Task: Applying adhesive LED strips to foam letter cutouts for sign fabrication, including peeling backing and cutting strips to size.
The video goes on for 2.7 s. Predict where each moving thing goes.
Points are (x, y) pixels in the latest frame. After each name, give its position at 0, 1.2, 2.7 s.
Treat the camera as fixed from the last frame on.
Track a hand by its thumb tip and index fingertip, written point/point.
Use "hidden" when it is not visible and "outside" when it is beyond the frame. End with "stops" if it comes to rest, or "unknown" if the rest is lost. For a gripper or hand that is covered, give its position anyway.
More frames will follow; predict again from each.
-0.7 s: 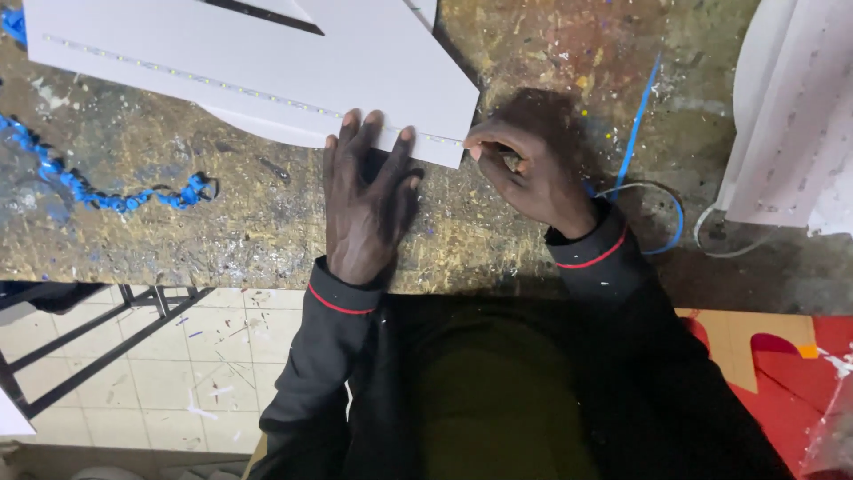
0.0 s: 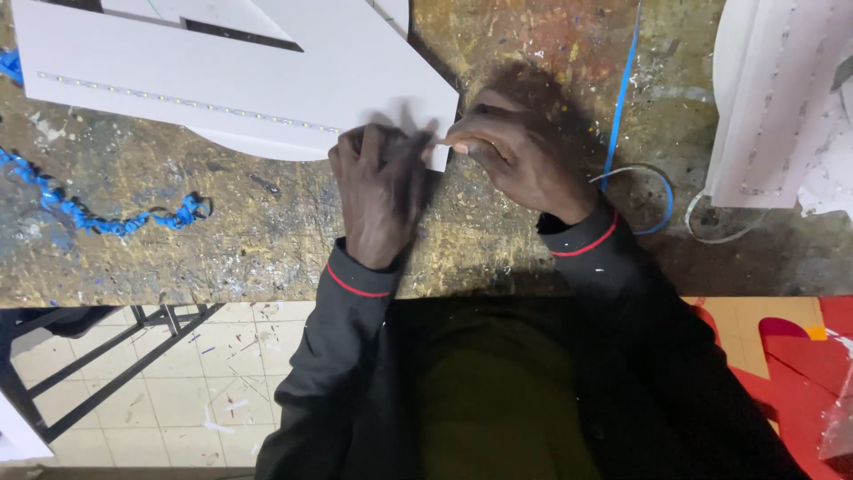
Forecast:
white foam letter V: (293, 83) (277, 76) (178, 123)
LED strip with blue backing: (444, 141) (434, 124) (339, 153)
left hand: (427, 154)/(431, 134) (437, 171)/(438, 140) (287, 213)/(255, 176)
right hand: (460, 142)/(447, 145) (440, 110)/(437, 102) (339, 163)/(324, 143)

